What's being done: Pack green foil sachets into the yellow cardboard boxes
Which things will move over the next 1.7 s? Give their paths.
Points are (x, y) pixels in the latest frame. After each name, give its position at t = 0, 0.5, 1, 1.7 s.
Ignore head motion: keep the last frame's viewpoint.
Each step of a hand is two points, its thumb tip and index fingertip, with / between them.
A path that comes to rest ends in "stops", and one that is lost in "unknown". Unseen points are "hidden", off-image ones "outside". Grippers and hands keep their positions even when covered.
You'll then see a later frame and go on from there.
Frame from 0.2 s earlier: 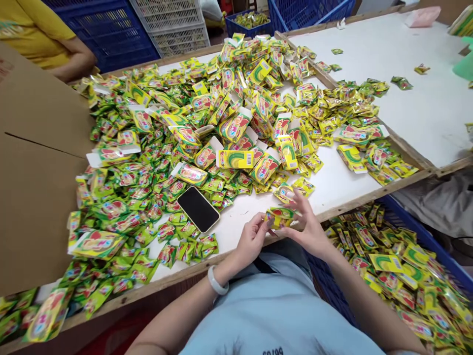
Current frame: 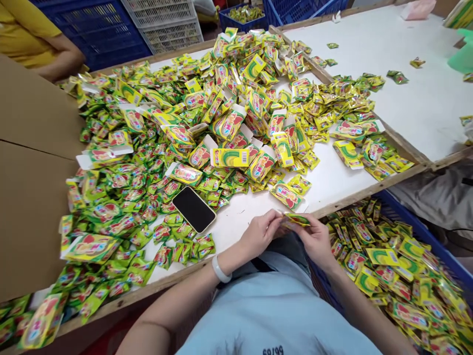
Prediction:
yellow cardboard box with open flap: (285, 195) (286, 201) (267, 215) (267, 225)
bunch of yellow-green foil sachets: (297, 220) (338, 202) (296, 199) (288, 213)
left hand: (280, 217)/(283, 220) (281, 208)/(285, 194) (281, 238)/(279, 226) (282, 239)/(282, 202)
right hand: (292, 221)/(291, 214) (332, 202)/(338, 197) (294, 199)/(292, 194) (289, 220)/(285, 210)

